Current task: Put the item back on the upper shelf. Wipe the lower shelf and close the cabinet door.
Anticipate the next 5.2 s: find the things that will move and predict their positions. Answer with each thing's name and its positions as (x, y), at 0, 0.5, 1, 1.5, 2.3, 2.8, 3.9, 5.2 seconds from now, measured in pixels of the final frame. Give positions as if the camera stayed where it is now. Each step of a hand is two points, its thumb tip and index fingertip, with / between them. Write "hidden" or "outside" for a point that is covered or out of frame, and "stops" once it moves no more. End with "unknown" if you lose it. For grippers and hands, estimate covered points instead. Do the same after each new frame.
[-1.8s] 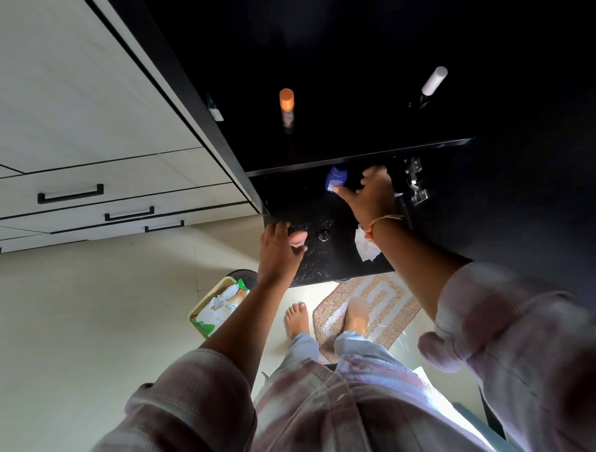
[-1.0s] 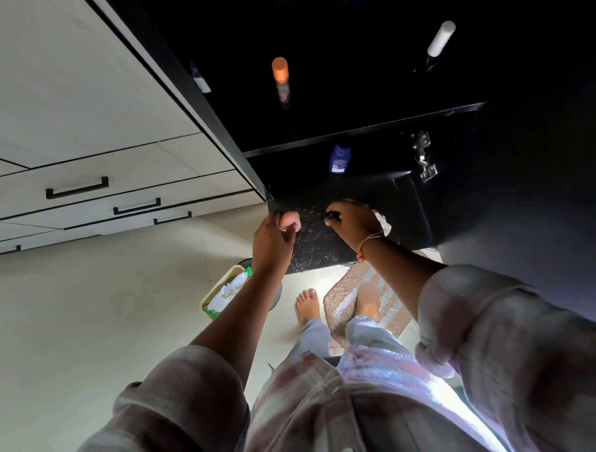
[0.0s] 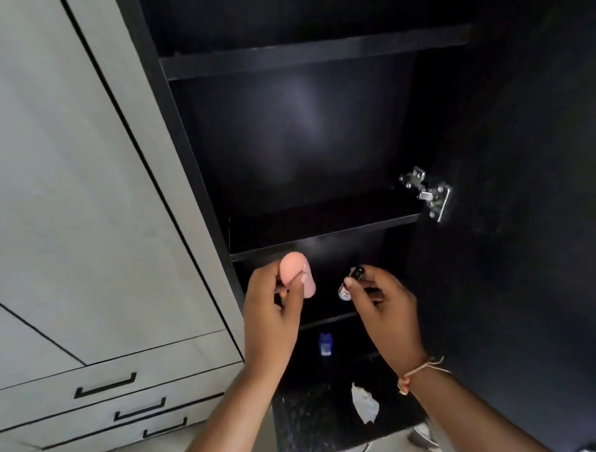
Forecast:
pink cosmetic tube: (297, 273) (268, 187) (264, 192) (263, 195) hidden hidden hidden hidden
small black-capped bottle: (350, 284) (342, 198) (334, 199) (334, 202) hidden hidden hidden hidden
white wipe: (364, 404) (364, 404) (364, 404) (364, 404) (360, 399) (345, 387) (269, 410) (277, 410)
left hand: (303, 281)/(296, 264) (270, 180)/(261, 173) (268, 190)/(255, 183) (296, 234)/(272, 213) (315, 436)/(301, 405) (288, 424)/(283, 410) (269, 433)/(270, 401) (262, 450)/(270, 415)
right hand: (349, 287)/(351, 275) (337, 189)/(343, 186) (325, 190)/(336, 188) (347, 212)/(356, 212) (369, 416)/(363, 393) (344, 381)/(351, 383) (283, 421)/(272, 406) (289, 420)/(276, 405)

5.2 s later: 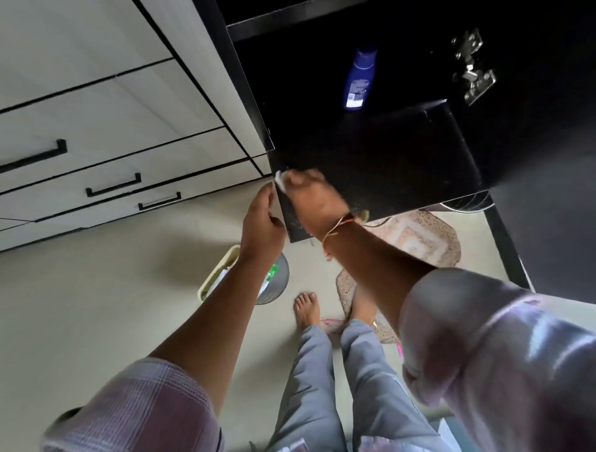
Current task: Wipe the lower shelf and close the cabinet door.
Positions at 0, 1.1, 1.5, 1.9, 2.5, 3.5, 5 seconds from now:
white wipe: (280, 181) (352, 208) (319, 216) (434, 163) (283, 158) (461, 158) hidden
left hand: (265, 225)/(271, 187) (266, 234)/(277, 198) (284, 217)/(287, 189) (305, 220)/(298, 187) (304, 220)/(272, 177) (307, 218)/(287, 165) (510, 315)/(500, 259)
right hand: (299, 192)/(279, 175) (369, 226)/(349, 201) (336, 229)/(324, 209) (429, 189)/(437, 165) (302, 173)/(288, 156) (456, 179)/(464, 173) outside

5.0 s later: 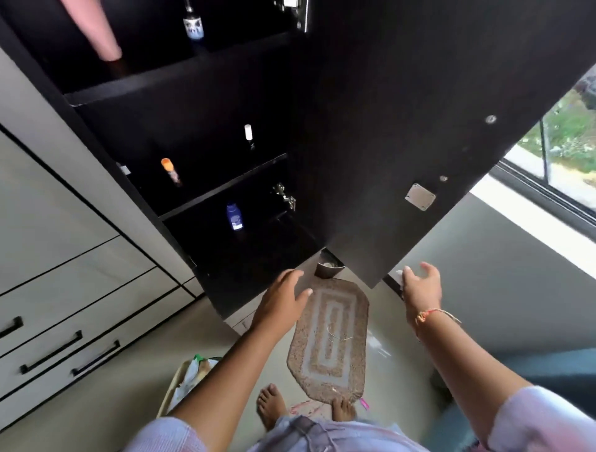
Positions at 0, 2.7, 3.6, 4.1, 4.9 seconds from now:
white wipe: hidden (258, 249) (296, 220) (307, 229) (310, 236)
black mirrored cabinet door: (419, 121) (197, 140) (225, 185) stops
left hand: (311, 286)/(304, 268) (170, 220)/(185, 235) (296, 262)/(284, 245) (295, 263)/(285, 245) (285, 265)/(285, 244)
right hand: (405, 267)/(412, 263) (254, 242)/(258, 246) (306, 222)/(300, 222) (313, 231)/(314, 235) (315, 238)/(312, 245)

